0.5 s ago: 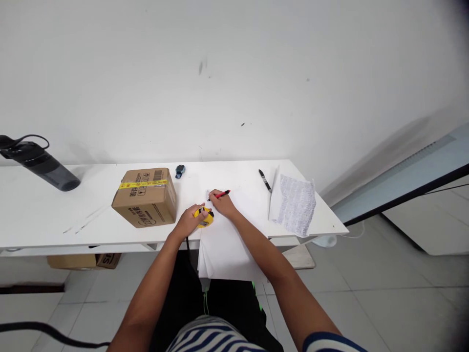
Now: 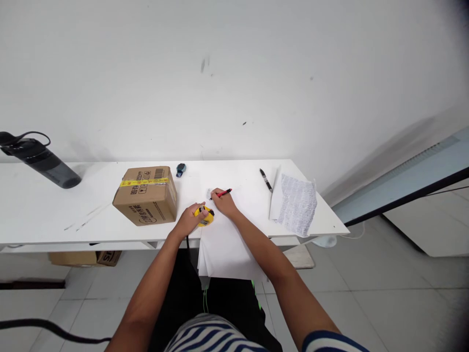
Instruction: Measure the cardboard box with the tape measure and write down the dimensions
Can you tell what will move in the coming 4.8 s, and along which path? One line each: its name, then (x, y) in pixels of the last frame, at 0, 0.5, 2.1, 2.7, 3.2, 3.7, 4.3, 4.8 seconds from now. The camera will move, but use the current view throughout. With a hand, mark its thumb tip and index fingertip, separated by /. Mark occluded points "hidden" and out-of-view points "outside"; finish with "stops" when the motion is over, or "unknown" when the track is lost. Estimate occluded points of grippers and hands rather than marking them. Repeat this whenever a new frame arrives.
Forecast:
small cardboard box with yellow tape: (146, 196) (146, 196) (146, 196) (146, 196) (160, 208) (160, 202) (166, 208) (156, 209)
yellow tape measure: (205, 215) (205, 215) (204, 219) (150, 221) (112, 191) (178, 188) (129, 189) (122, 182)
red and black pen: (223, 194) (224, 194) (223, 199) (207, 214) (157, 260) stops
left hand: (208, 211)/(208, 209) (207, 210)/(208, 212) (208, 214)/(208, 214) (111, 280)/(140, 208) (128, 207)/(108, 197) (129, 204)/(122, 194) (138, 206)/(123, 198) (113, 192)/(114, 183)
right hand: (212, 193)/(211, 199) (212, 194)/(213, 199) (215, 193)/(213, 195) (156, 245)/(155, 198) (110, 199)/(105, 176) (174, 198)/(173, 178) (130, 199)/(128, 178) (118, 190)/(124, 170)

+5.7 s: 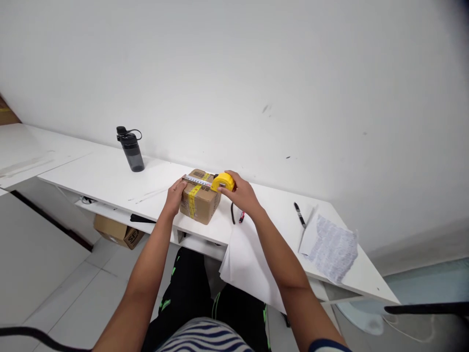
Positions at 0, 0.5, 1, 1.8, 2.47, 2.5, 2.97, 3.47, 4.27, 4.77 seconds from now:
small cardboard box with yellow tape: (200, 198) (196, 198) (194, 210) (199, 209) (198, 204) (198, 204) (204, 207) (199, 192) stops
yellow tape measure: (224, 183) (204, 163) (185, 194) (185, 184) (233, 193) (232, 192) (185, 181) (223, 230) (239, 228) (240, 227)
red and black pen: (242, 216) (242, 216) (242, 216) (242, 216) (242, 216) (242, 216) (242, 216) (242, 216) (268, 210) (268, 206)
left hand: (187, 182)/(187, 176) (170, 197)/(171, 192) (169, 202)/(167, 198) (181, 200)/(177, 187) (182, 197)/(181, 184) (182, 197)/(181, 184) (186, 193)/(171, 181) (224, 236)/(224, 221) (245, 229)/(243, 225) (245, 230)/(243, 226)
right hand: (218, 189)/(222, 174) (198, 171)/(201, 157) (185, 198)/(186, 185) (185, 191)/(181, 176) (234, 201)/(232, 185) (231, 200)/(229, 184) (184, 187)/(181, 173) (241, 241)/(227, 221) (251, 202)/(247, 207) (247, 204)/(253, 213)

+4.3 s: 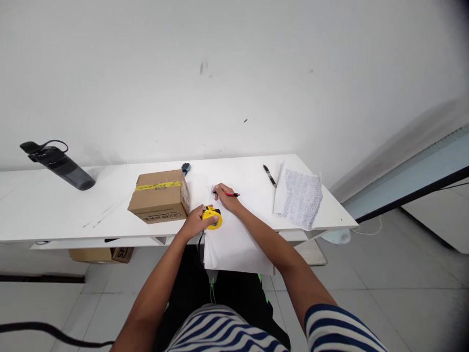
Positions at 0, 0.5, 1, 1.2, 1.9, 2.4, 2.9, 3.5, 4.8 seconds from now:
yellow tape measure: (212, 218) (213, 216) (212, 216) (212, 216) (212, 216) (213, 216) (215, 221) (140, 201) (181, 181)
red and black pen: (228, 195) (226, 192) (227, 193) (227, 192) (228, 192) (229, 191) (217, 195) hidden (175, 221)
left hand: (217, 217)/(216, 212) (217, 218)/(216, 213) (217, 218)/(216, 212) (217, 218)/(216, 212) (218, 218)/(217, 213) (218, 218)/(217, 212) (223, 229)/(217, 217) (109, 225)/(124, 190) (140, 202)/(135, 191)
right hand: (216, 187)/(215, 192) (213, 190)/(222, 197) (214, 190)/(222, 197) (215, 190)/(223, 197) (216, 189)/(225, 197) (218, 189)/(227, 196) (220, 192)/(219, 182) (140, 213)/(152, 187) (180, 189)/(180, 176)

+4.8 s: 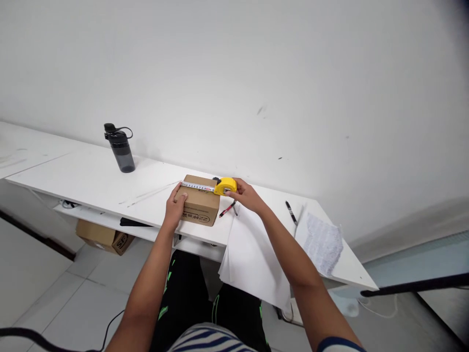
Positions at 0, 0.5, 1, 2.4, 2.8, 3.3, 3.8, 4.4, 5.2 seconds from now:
small cardboard box with yellow tape: (199, 200) (205, 208) (204, 205) (184, 214) (188, 215) (190, 210) (198, 212) (197, 208) (193, 211)
yellow tape measure: (226, 187) (198, 170) (202, 175) (181, 188) (175, 188) (221, 186) (186, 178) (226, 190) (184, 178)
left hand: (184, 193)/(180, 183) (190, 191)/(172, 179) (191, 182)/(194, 178) (166, 208)/(159, 199) (164, 200)/(161, 188) (175, 203)/(171, 191) (184, 200)/(168, 185) (181, 201)/(174, 188) (180, 192)/(170, 180)
right hand: (225, 193)/(224, 182) (196, 174)/(202, 170) (200, 178)/(204, 175) (184, 189)/(180, 177) (179, 193)/(175, 179) (221, 192)/(217, 179) (189, 181)/(188, 169) (228, 198)/(227, 183) (188, 185)/(188, 171)

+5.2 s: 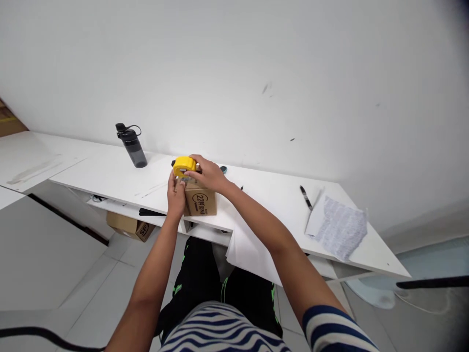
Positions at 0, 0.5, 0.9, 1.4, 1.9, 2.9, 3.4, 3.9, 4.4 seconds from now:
small cardboard box with yellow tape: (200, 198) (197, 182) stops
yellow tape measure: (184, 166) (233, 193) (250, 216) (248, 216) (248, 216) (247, 216) (247, 216) (247, 216) (247, 221)
red and black pen: (241, 189) (241, 189) (234, 192) (264, 194) (263, 195) (266, 194) (267, 193) (269, 193) (252, 194)
left hand: (183, 180)/(174, 169) (232, 196)/(229, 181) (256, 218)/(252, 211) (254, 218)/(253, 210) (253, 220)/(251, 213) (252, 220)/(251, 213) (252, 220)/(251, 212) (252, 220)/(251, 213) (255, 228)/(251, 217)
right hand: (187, 172)/(188, 159) (248, 195)/(238, 185) (243, 190)/(238, 187) (260, 183)/(254, 191) (250, 191)/(255, 200) (253, 191)/(256, 201) (254, 192)/(258, 201) (256, 192)/(259, 200) (256, 195)/(253, 189)

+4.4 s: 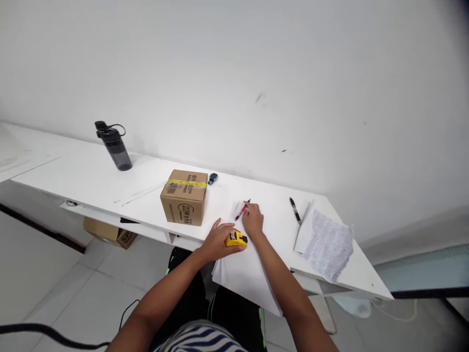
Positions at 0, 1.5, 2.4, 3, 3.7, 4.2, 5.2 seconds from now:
small cardboard box with yellow tape: (185, 198) (189, 205) (197, 210) (193, 208) (193, 207) (178, 210) (179, 210)
yellow tape measure: (236, 240) (184, 180) (174, 175) (183, 175) (186, 177) (174, 176) (208, 196)
red and black pen: (243, 209) (224, 227) stops
left hand: (244, 249)/(240, 234) (170, 192)/(167, 183) (180, 198)/(161, 189) (177, 167)/(182, 177) (179, 168)/(186, 175) (152, 197)/(151, 195) (157, 206)/(153, 192)
right hand: (247, 208)/(244, 202) (184, 187)/(185, 171) (169, 179)/(177, 169) (180, 177)/(185, 162) (184, 183)/(188, 166) (173, 181)/(177, 165) (211, 204)/(207, 187)

